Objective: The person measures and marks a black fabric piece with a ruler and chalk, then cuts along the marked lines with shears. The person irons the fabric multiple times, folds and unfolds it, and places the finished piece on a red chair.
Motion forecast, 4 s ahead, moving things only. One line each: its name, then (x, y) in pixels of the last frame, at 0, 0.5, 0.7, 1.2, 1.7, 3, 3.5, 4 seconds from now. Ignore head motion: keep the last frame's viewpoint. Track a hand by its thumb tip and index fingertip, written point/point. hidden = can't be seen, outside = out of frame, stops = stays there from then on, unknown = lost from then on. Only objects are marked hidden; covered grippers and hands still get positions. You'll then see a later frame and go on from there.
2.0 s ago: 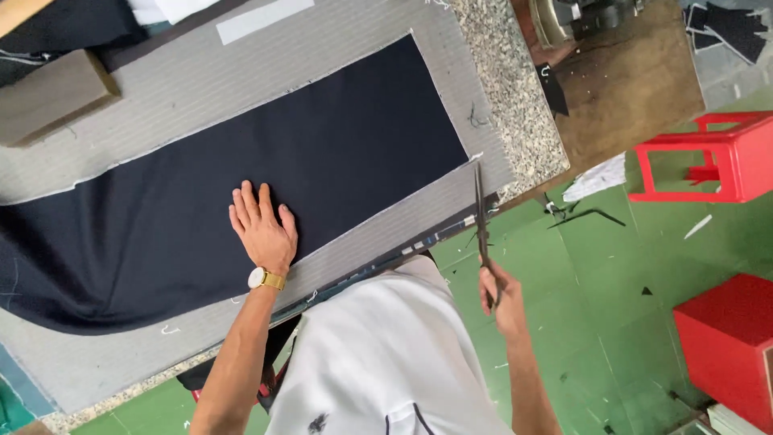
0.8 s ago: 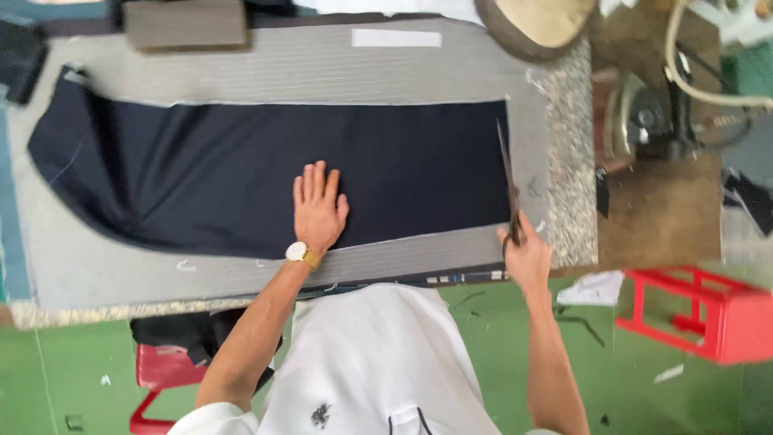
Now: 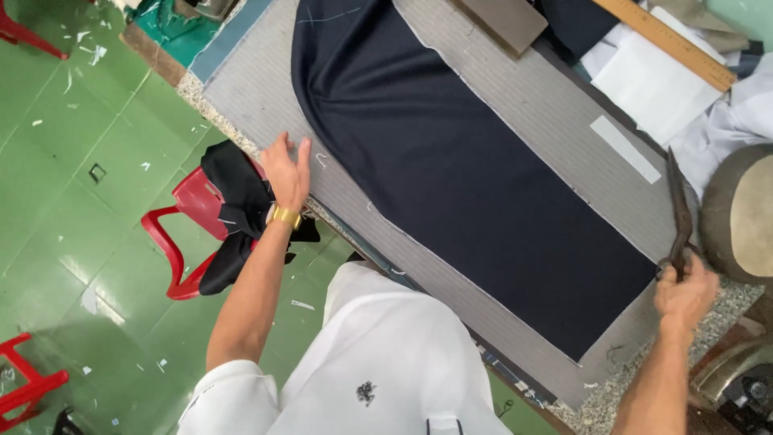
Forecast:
dark trouser panel with blue chalk marks: (453, 175) (453, 171) (454, 173) (447, 173) (438, 167) (429, 161) (454, 159) (454, 159)
left hand: (307, 141)/(289, 134) (341, 111)/(333, 110) (343, 136)/(338, 130) (293, 90)/(280, 83) (307, 20)/(297, 21) (375, 19)/(373, 15) (400, 68)/(396, 34) (366, 148)/(363, 114)
right hand: (670, 268)/(688, 257) (592, 330)/(607, 339) (591, 331)/(592, 340) (624, 335)/(651, 337) (591, 299)/(626, 310) (646, 262)/(651, 267) (640, 273)/(666, 275) (589, 299)/(625, 308)

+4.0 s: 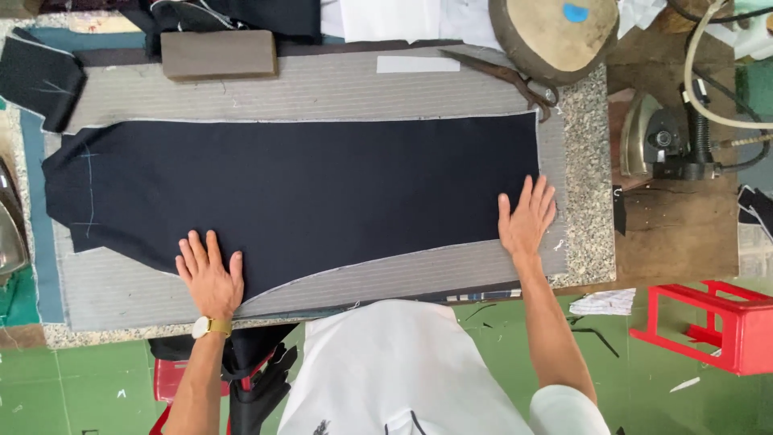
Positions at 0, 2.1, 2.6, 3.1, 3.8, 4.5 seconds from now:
dark trouser panel with blue chalk marks: (296, 193) (296, 193) (296, 193) (296, 193) (291, 188) (255, 193)
steam iron with black handle: (667, 139) (656, 139) (656, 126) (636, 199) (271, 213) (271, 282)
left hand: (239, 251)/(210, 231) (269, 304)/(239, 298) (266, 355)/(240, 360) (166, 309)/(145, 314) (121, 250)/(100, 246) (150, 239)/(140, 235)
right hand: (500, 196)/(529, 177) (673, 120)/(692, 123) (660, 99)/(670, 118) (630, 185)/(649, 200) (185, 238)/(231, 221) (209, 317)/(235, 296)

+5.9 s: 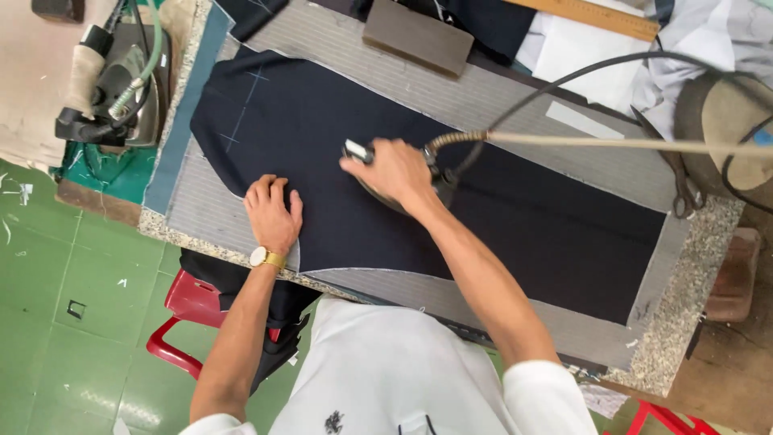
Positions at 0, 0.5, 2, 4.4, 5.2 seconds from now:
dark trouser panel with blue chalk marks: (405, 193) (405, 193) (405, 193) (409, 185) (334, 321)
steam iron with black handle: (399, 179) (428, 147) (420, 253) outside outside
right hand: (344, 164)/(376, 164) (377, 113)/(401, 132) (351, 257)/(376, 253) (525, 210)/(556, 173) (491, 405)/(512, 394)

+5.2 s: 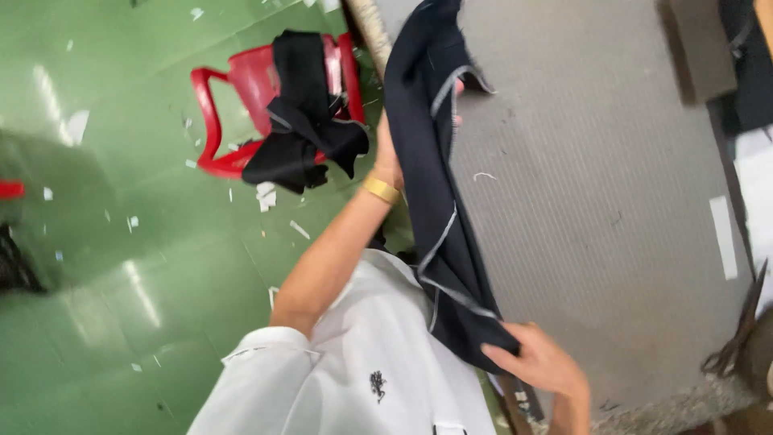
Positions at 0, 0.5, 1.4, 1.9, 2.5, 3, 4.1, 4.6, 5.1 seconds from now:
dark trouser panel with blue chalk marks: (432, 169) (258, 182) (302, 116) (293, 106) (327, 128) (359, 148) stops
black trouser panel with white edging: (290, 157) (290, 157) (280, 161) (258, 155) (296, 59) (566, 205) (532, 196) (621, 170) (658, 91)
left hand: (398, 89)/(442, 100) (197, 102)/(247, 94) (241, 167)/(245, 176) (219, 178)/(223, 194) (257, 24)/(265, 56) (596, 227)/(614, 204) (494, 82)/(490, 79) outside outside
right hand: (483, 346)/(508, 353) (376, 269)/(383, 265) (348, 204)/(357, 200) (324, 206)/(333, 204) (299, 158)/(318, 102) (703, 341)/(731, 342) (665, 279)/(668, 278) outside outside

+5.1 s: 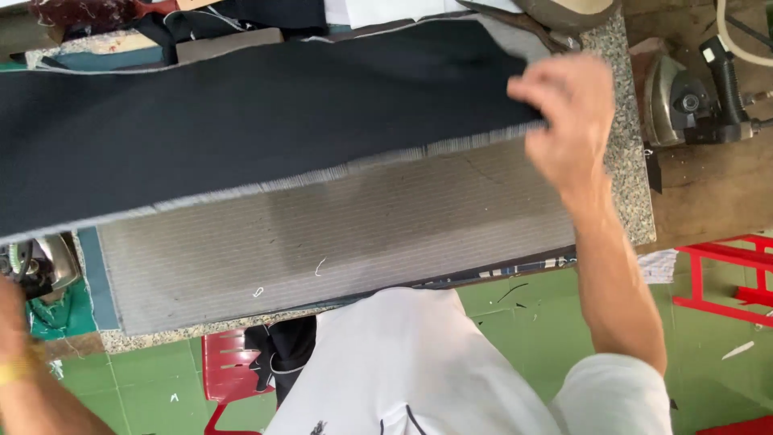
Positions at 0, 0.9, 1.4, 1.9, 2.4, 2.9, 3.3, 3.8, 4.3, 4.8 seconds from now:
large metal shears: (525, 24) (525, 24) (525, 24) (521, 27) (472, 109) (373, 140) (392, 112) (535, 168) (522, 157) (536, 56)
black trouser panel with white edging: (266, 121) (279, 219) stops
left hand: (7, 269)/(25, 271) (275, 242)/(261, 225) (350, 204)/(330, 180) stops
right hand: (549, 117)/(516, 85) (450, 180)/(454, 147) (537, 101)/(544, 74) (552, 70)/(543, 50) (478, 133)/(475, 127) (383, 162)/(394, 157) (396, 145)/(401, 141) (552, 188)/(547, 193) (531, 187)/(535, 179) (532, 98)/(539, 84)

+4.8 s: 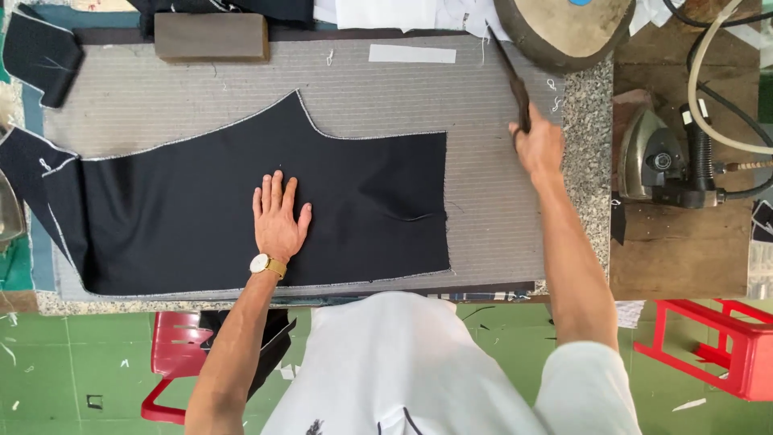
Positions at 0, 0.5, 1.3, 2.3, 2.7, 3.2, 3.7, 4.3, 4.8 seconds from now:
large metal shears: (517, 87) (530, 99) stops
steam iron with black handle: (667, 160) (667, 160) (667, 160) (670, 157) (668, 172) (587, 250) (505, 230) (481, 213) (452, 208)
left hand: (310, 204)/(293, 178) (312, 206)/(293, 178) (401, 242)/(402, 200) (426, 244)/(427, 198) (428, 242)/(426, 198) (426, 226)/(427, 191) (435, 234)/(434, 188) (414, 236)/(404, 189) (379, 239)/(359, 190)
right hand: (508, 128)/(518, 115) (460, 176)/(465, 152) (420, 245)/(463, 203) (678, 135)/(708, 117) (665, 138)/(686, 136) (568, 241)/(579, 216) (473, 249)/(480, 220) (446, 234)/(450, 215) (409, 233)/(417, 218)

